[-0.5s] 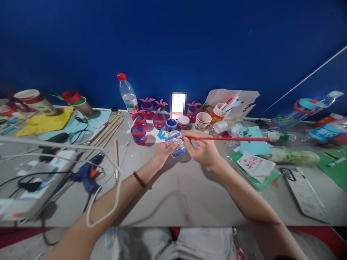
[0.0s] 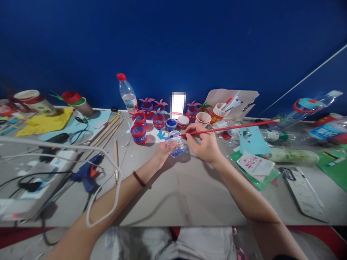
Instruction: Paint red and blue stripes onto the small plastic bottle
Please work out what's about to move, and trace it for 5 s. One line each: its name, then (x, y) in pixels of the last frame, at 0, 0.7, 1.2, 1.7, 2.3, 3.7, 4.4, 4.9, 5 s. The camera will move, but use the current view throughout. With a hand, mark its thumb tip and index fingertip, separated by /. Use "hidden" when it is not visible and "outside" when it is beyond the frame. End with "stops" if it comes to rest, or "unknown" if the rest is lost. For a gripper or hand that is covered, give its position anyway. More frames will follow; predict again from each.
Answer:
long red paintbrush: (223, 129) (221, 118) (220, 117) (223, 128) (221, 119) (202, 144) (218, 141) (235, 131) (237, 130)
left hand: (177, 142)/(178, 142) (176, 142)/(178, 142) (177, 142)/(177, 142) (177, 143)/(178, 142) (177, 143)/(178, 142) (171, 138)/(176, 136) (167, 136)/(174, 139) (170, 138)/(175, 138) (177, 145)/(174, 136)
right hand: (188, 135)/(186, 134) (190, 128)/(192, 129) (193, 127)/(194, 128) (191, 134)/(189, 135) (187, 128)/(188, 132) (180, 139)/(183, 133) (189, 126)/(193, 126) (205, 117)/(205, 119) (206, 116)/(206, 118)

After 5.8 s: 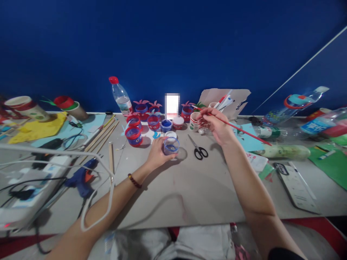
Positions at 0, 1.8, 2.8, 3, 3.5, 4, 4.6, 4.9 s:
small clear cut plastic bottle with blue stripes: (171, 147) (171, 148) (171, 148) (171, 148) (171, 148) (171, 146) (187, 128) (185, 129)
long red paintbrush: (230, 125) (217, 103) (209, 120) (211, 120) (221, 145) (216, 166) (214, 171) (214, 171)
white paper cup of reddish rinse water: (195, 121) (195, 121) (196, 119) (197, 118) (198, 140) (195, 157) stops
left hand: (177, 155)/(170, 139) (219, 233)/(217, 229) (223, 233)/(220, 225) (221, 221)/(218, 216) (177, 166)/(173, 154) (172, 152)/(161, 134) (189, 134)/(179, 114) (187, 134)/(175, 116)
right hand: (202, 115)/(201, 114) (207, 103)/(206, 107) (193, 121)/(194, 110) (195, 121)/(196, 112) (197, 146)/(194, 125) (194, 165)/(190, 139) (191, 167)/(194, 138) (191, 167)/(194, 137)

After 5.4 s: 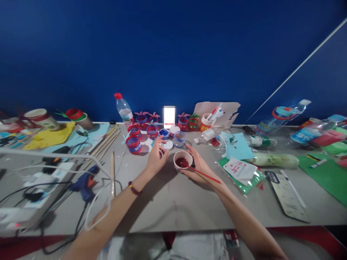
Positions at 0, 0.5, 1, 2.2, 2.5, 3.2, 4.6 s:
long red paintbrush: (202, 173) (182, 165) (176, 150) (173, 141) (171, 146) (170, 142) (168, 143)
white paper cup of reddish rinse water: (183, 162) (170, 155) (169, 155) (167, 156) (166, 155) (165, 153) (164, 152)
left hand: (168, 150)/(163, 135) (175, 165)/(165, 145) (178, 165)/(170, 146) (175, 161)/(169, 148) (174, 160)/(169, 148) (173, 157)/(168, 145) (173, 158)/(167, 145)
right hand: (181, 171)/(186, 145) (168, 163)/(174, 139) (176, 155)/(174, 156) (172, 145)/(170, 148) (170, 150)/(167, 151) (169, 147)/(164, 147) (167, 148)/(162, 150)

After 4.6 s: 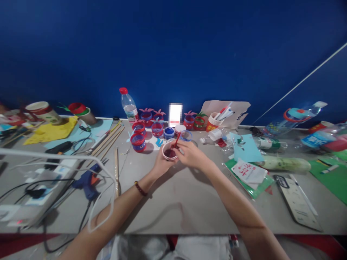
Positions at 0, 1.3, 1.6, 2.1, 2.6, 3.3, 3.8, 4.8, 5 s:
long red paintbrush: (176, 142) (178, 141) (180, 132) (174, 140) (177, 139) (179, 139) (180, 133) (177, 141) (174, 138)

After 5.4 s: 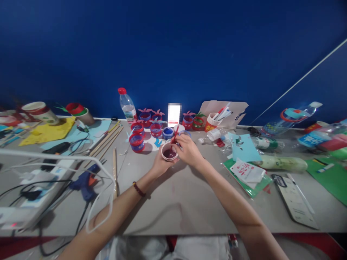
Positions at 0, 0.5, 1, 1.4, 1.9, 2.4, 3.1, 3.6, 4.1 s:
long red paintbrush: (175, 136) (181, 130) (173, 139) (178, 131) (173, 134) (179, 137) (178, 136) (176, 136) (171, 137)
right hand: (174, 144)/(172, 145) (175, 143)/(174, 144) (173, 145)/(171, 147) (174, 143)/(172, 143) (171, 145)/(169, 147) (175, 143)/(172, 144) (174, 142)/(173, 142) (171, 144)/(170, 146) (170, 147)/(167, 151)

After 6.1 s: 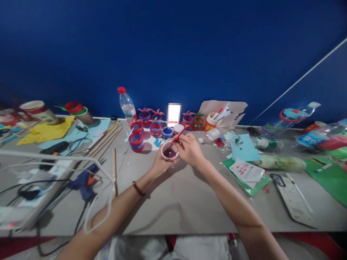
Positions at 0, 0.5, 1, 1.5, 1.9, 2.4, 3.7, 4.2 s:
long red paintbrush: (177, 137) (193, 125) (199, 124) (201, 123) (201, 123) (205, 122) (202, 125) (204, 124)
right hand: (175, 142)/(170, 144) (185, 129)/(188, 131) (192, 126)/(197, 127) (194, 125)/(198, 127) (195, 124)/(199, 127) stops

